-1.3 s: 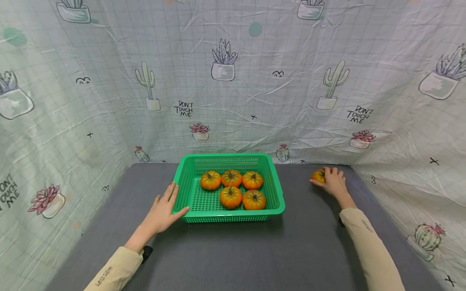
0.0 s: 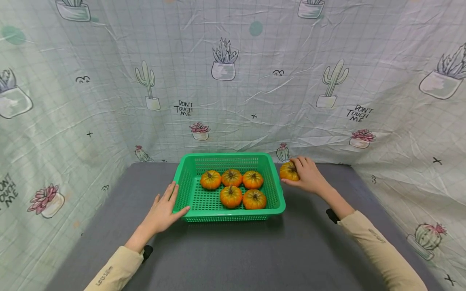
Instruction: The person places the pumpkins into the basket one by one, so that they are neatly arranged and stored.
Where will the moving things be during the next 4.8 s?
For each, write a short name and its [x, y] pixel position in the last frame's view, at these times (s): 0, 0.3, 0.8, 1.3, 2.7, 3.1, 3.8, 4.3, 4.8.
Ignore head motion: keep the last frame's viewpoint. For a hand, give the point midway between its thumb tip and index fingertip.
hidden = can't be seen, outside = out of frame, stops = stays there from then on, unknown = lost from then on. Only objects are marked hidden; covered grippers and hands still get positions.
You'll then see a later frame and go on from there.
small orange pumpkin: [290, 171] [278, 172] [256, 173] [236, 174] [206, 187] [206, 191] [208, 194] stops
right hand: [285, 171] [271, 172] [250, 175] [230, 175] [199, 189] [200, 193] [201, 195] stops

